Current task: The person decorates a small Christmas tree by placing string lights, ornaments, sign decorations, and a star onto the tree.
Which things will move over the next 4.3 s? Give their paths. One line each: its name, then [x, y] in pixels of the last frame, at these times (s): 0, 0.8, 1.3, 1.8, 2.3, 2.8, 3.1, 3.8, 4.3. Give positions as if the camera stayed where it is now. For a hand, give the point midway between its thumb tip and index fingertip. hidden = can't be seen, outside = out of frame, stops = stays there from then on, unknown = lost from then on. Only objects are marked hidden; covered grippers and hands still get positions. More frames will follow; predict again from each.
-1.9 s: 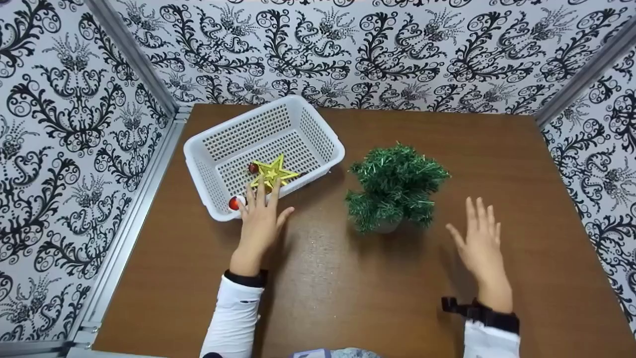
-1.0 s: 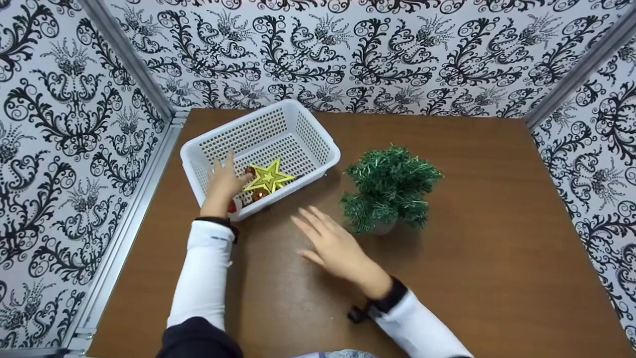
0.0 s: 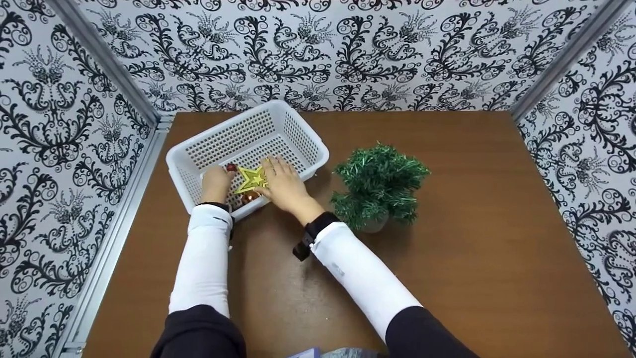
copper wire string lights: hidden hidden [269, 163] [262, 156] [285, 162] [291, 157] [307, 172] [331, 239] [358, 252]
left hand: [232, 182] [266, 157] [292, 164] [254, 146] [282, 167] [268, 154] [269, 161] [296, 233] [329, 261]
right hand: [260, 176] [262, 167] [262, 169] [277, 156] [284, 145] [294, 156] [313, 177] [347, 252] [367, 266]

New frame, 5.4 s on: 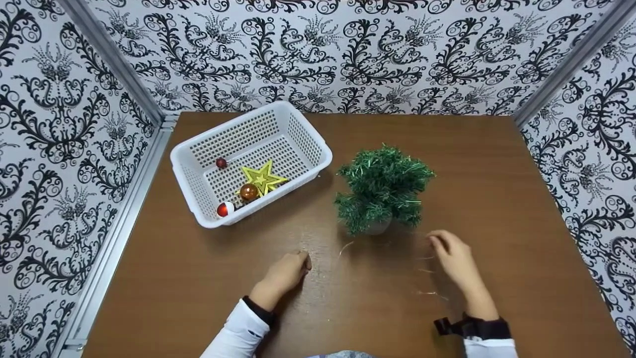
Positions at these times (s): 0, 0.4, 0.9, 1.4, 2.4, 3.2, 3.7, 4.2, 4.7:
copper wire string lights: [407, 239] [423, 243] [411, 251] [414, 249] [398, 245] [412, 226] [426, 209] [434, 184] [431, 176]
left hand: [309, 272] [309, 264] [318, 256] [318, 248] [317, 243] [316, 235] [319, 222] [331, 185] [353, 159]
right hand: [432, 239] [445, 242] [441, 243] [448, 257] [439, 254] [467, 227] [461, 210] [444, 186] [435, 178]

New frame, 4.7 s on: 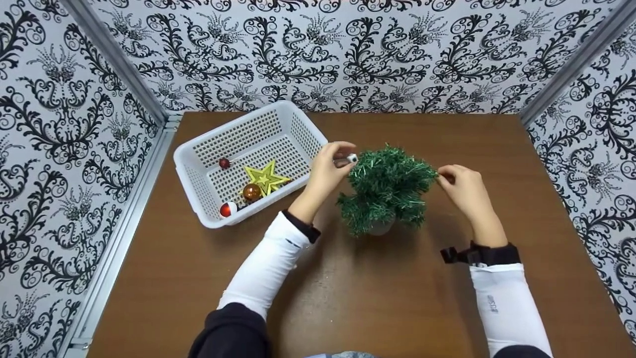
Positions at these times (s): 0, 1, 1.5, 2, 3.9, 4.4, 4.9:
copper wire string lights: [435, 176] [436, 173] [436, 173] [436, 177] [437, 184] [438, 186] [439, 192]
left hand: [356, 159] [358, 169] [355, 165] [365, 222] [467, 223] unknown

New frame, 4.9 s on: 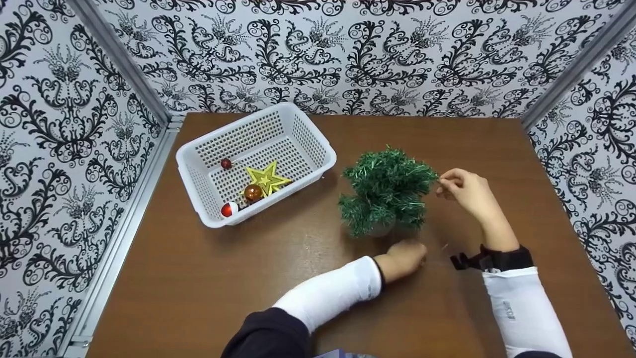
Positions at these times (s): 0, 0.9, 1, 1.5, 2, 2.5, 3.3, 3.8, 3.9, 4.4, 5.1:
copper wire string lights: [439, 194] [460, 221] [462, 220] [447, 181] [405, 136] [401, 137] [357, 144] [348, 151] [346, 153] [336, 171] [329, 193]
left hand: [421, 265] [386, 274] [384, 273] [369, 226] [328, 158] [298, 134] [283, 153] [269, 174] [266, 180] [274, 203] [321, 242]
right hand: [441, 183] [445, 195] [445, 197] [451, 183] [448, 170] [444, 163] [434, 179] [430, 190] [430, 189] [428, 194] [467, 183]

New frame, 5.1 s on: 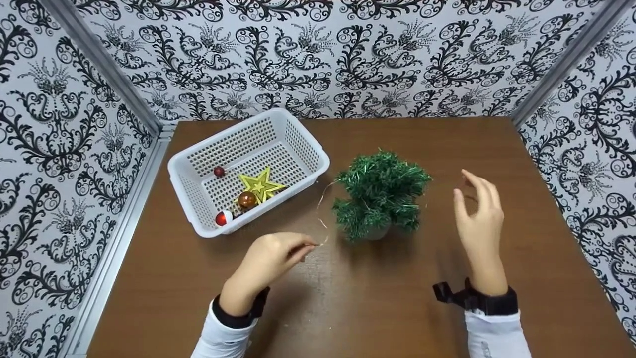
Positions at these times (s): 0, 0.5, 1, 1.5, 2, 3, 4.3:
copper wire string lights: [323, 199] [357, 228] [358, 221] [368, 221] [373, 223] [382, 216] [403, 190]
left hand: [317, 248] [348, 264] [359, 274] [349, 263] [341, 243] [322, 204] [364, 153]
right hand: [459, 183] [379, 243] [364, 253] [375, 258] [382, 257] [418, 243] [447, 195]

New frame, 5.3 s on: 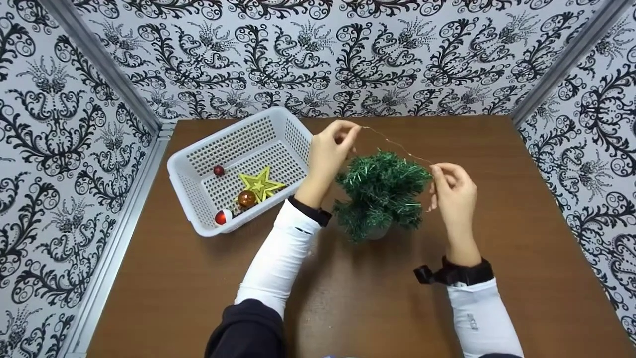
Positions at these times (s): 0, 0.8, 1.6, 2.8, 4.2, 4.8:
copper wire string lights: [402, 152] [356, 158] [348, 200] [371, 209] [395, 191] [395, 186]
left hand: [360, 130] [319, 159] [343, 213] [374, 218] [297, 183] [296, 186]
right hand: [435, 169] [426, 179] [405, 219] [407, 231] [437, 176] [427, 168]

